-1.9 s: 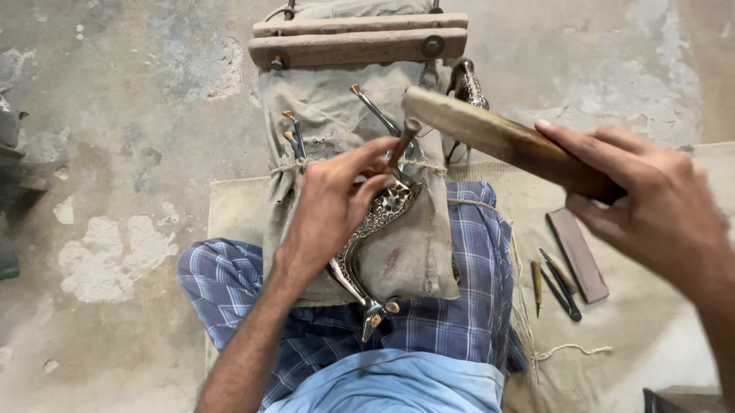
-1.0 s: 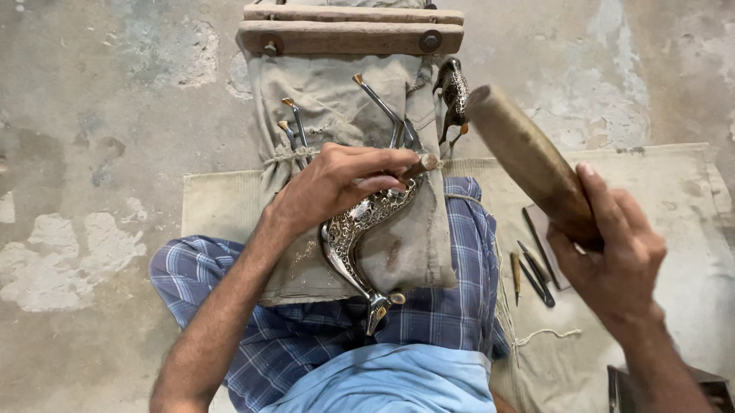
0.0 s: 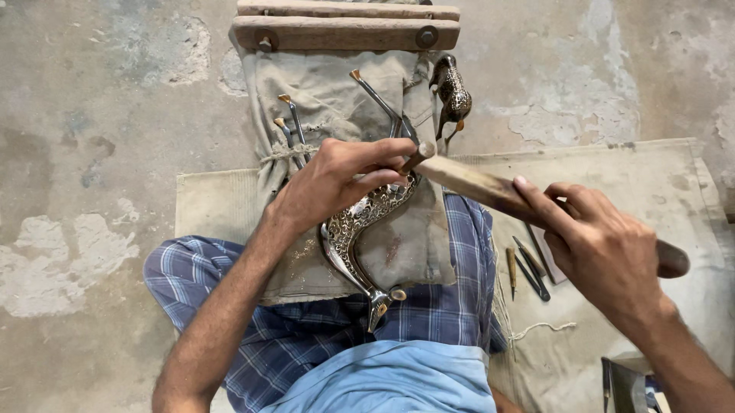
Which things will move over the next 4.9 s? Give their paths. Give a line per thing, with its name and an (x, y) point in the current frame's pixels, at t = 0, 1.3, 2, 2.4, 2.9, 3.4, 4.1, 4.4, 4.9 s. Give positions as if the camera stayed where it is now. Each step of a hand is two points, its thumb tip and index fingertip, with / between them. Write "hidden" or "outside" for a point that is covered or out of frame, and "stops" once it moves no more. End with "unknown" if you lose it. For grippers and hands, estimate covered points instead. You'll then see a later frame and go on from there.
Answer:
long wooden mallet stick: (549, 211) (596, 171) (593, 181) (598, 195) (598, 217) (531, 143) (581, 83) (555, 77) (572, 81)
small metal chisel: (412, 162) (415, 158) (418, 161) (418, 165) (371, 135) (367, 142) stops
left hand: (399, 181)/(414, 149) (400, 178)/(414, 146) (400, 178)/(416, 150) (399, 182)/(415, 155) (383, 166)/(367, 119) (389, 167)/(360, 125) (389, 166)/(357, 128) stops
right hand: (545, 227)/(530, 183) (589, 199)/(601, 131) (588, 203)/(605, 137) (584, 197)/(587, 144) (505, 252)/(523, 221) (522, 192)/(545, 125) (580, 93)/(536, 50) (579, 90)/(530, 48) (578, 105)/(537, 38)

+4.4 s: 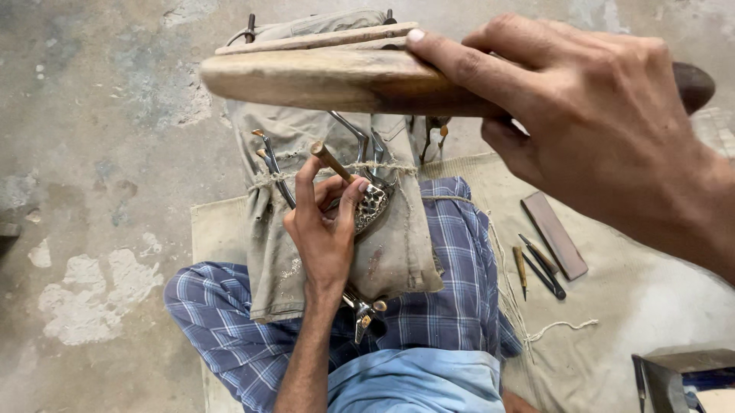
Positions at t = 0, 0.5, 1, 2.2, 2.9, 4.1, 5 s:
long wooden mallet stick: (459, 87) (478, 88) (501, 101) (496, 100) (465, 84) (530, 144) (514, 108)
small metal chisel: (335, 165) (337, 163) (339, 164) (344, 160) hidden (369, 155) (368, 156)
left hand: (358, 183)/(323, 154) (359, 183)/(324, 153) (361, 185)/(327, 151) (362, 185)/(332, 149) (356, 183)/(318, 161) (375, 180)/(361, 142) (377, 181)/(362, 144)
right hand: (487, 95)/(428, 67) (494, 108)/(434, 57) (496, 116)/(444, 64) (510, 120)/(457, 58) (462, 86)/(390, 62) (525, 137)/(478, 117) (540, 136)/(512, 74)

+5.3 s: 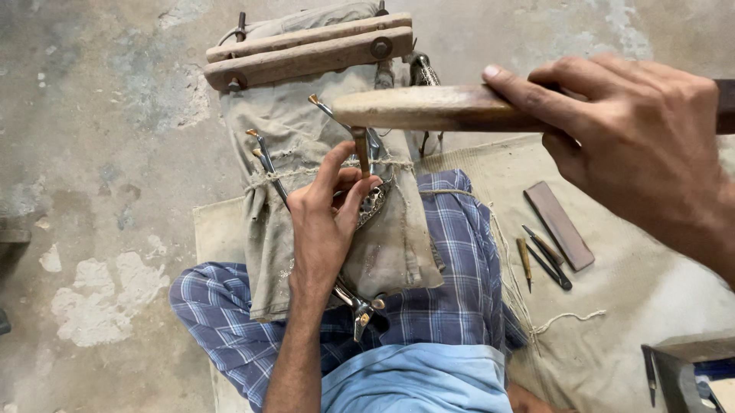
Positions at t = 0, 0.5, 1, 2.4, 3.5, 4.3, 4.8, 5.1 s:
long wooden mallet stick: (534, 109) (531, 108) (524, 105) (477, 54) (504, 159) (498, 159) (496, 157) (495, 144)
small metal chisel: (363, 154) (365, 155) (367, 152) (344, 153) (393, 150) (395, 153) (387, 142) (388, 144)
left hand: (366, 179)/(354, 141) (370, 180)/(359, 139) (370, 181)/(362, 136) (366, 176)/(338, 144) (373, 181)/(391, 141) (378, 182)/(393, 147) (379, 177)/(384, 135) (378, 178)/(385, 139)
right hand: (537, 127)/(501, 81) (539, 127)/(506, 79) (537, 133)/(506, 80) (513, 94)/(458, 36) (472, 215)/(481, 210) (489, 190)/(502, 179) (489, 192)/(502, 144) (502, 181)/(500, 125)

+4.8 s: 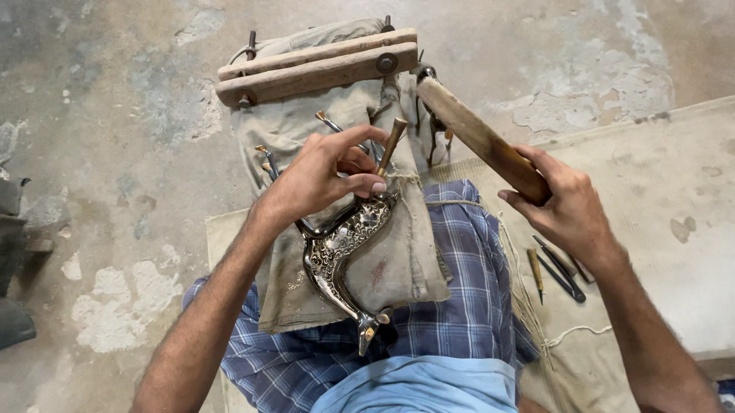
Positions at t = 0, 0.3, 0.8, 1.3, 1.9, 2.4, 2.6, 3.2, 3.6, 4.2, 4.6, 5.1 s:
long wooden mallet stick: (505, 161) (504, 147) (505, 154) (510, 157) (528, 149) (511, 166) (527, 150) (515, 171) (511, 168) (514, 176) (515, 165) (527, 159)
right hand: (497, 197)/(512, 147) (512, 186)/(509, 128) (526, 187)/(516, 131) (523, 196)/(517, 135) (520, 198)/(514, 139) (522, 202)/(516, 139) (526, 204)/(516, 143) (528, 208)/(518, 153) (517, 202)/(515, 143) (531, 214)/(517, 152) (525, 202)/(519, 137) (524, 207)/(524, 140)

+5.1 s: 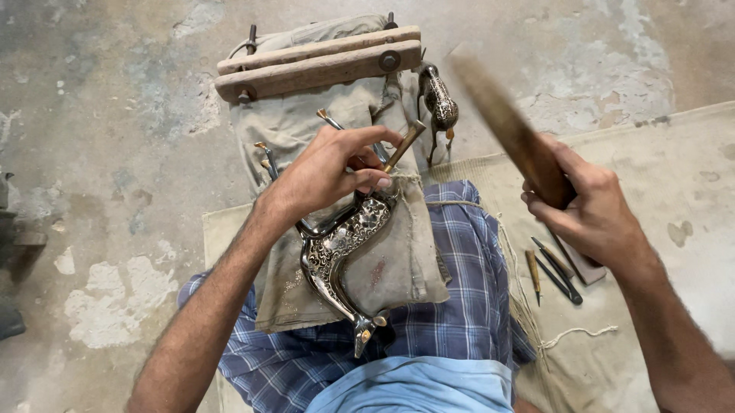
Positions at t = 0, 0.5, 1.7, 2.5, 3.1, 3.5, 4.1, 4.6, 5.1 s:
long wooden mallet stick: (531, 158) (537, 165) (538, 168) (531, 178) (518, 202) (522, 213) (507, 206) (509, 207) (527, 189)
small metal chisel: (402, 148) (405, 148) (405, 152) (407, 151) (408, 153) (414, 165) (418, 172) (413, 160) (412, 160)
left hand: (388, 182)/(398, 141) (388, 181)/(400, 142) (388, 184)/(405, 146) (388, 184)/(405, 147) (392, 182)/(409, 144) (391, 193)/(412, 159) (394, 196)/(418, 162) (397, 190)/(412, 151) (397, 192)/(410, 152)
right hand: (527, 206)/(527, 138) (530, 217)/(524, 148) (528, 210)/(538, 145) (526, 222)/(532, 155) (518, 239)/(527, 183) (461, 266)/(471, 256) (499, 233)/(514, 217) (499, 240)/(519, 193) (531, 225)/(535, 166)

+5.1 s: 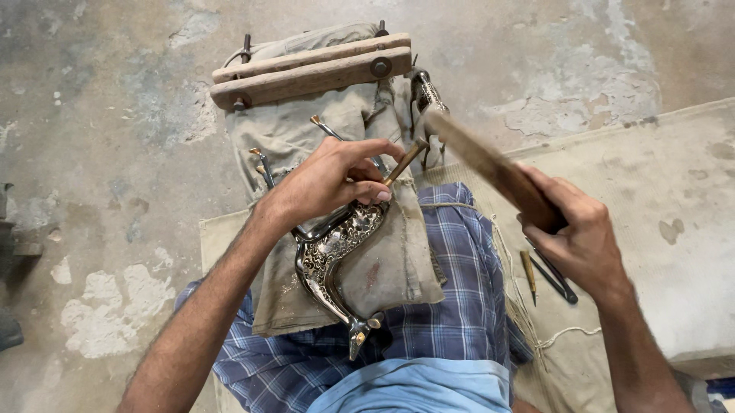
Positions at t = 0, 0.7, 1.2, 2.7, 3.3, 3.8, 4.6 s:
long wooden mallet stick: (517, 189) (516, 192) (518, 190) (503, 211) (535, 227) (502, 254) (521, 245)
small metal chisel: (403, 163) (404, 164) (406, 163) (406, 171) (424, 196) (427, 213) (426, 194)
left hand: (389, 195)/(401, 155) (387, 194)/(401, 157) (389, 195)/(404, 159) (389, 198)/(407, 162) (390, 212)/(423, 189) (392, 220)/(425, 204) (398, 212)/(424, 184)
right hand: (522, 225)/(524, 166) (517, 228)/(521, 171) (515, 228)/(526, 171) (511, 254)/(511, 195) (484, 268)/(493, 260) (472, 279)/(483, 273) (484, 273)/(497, 268)

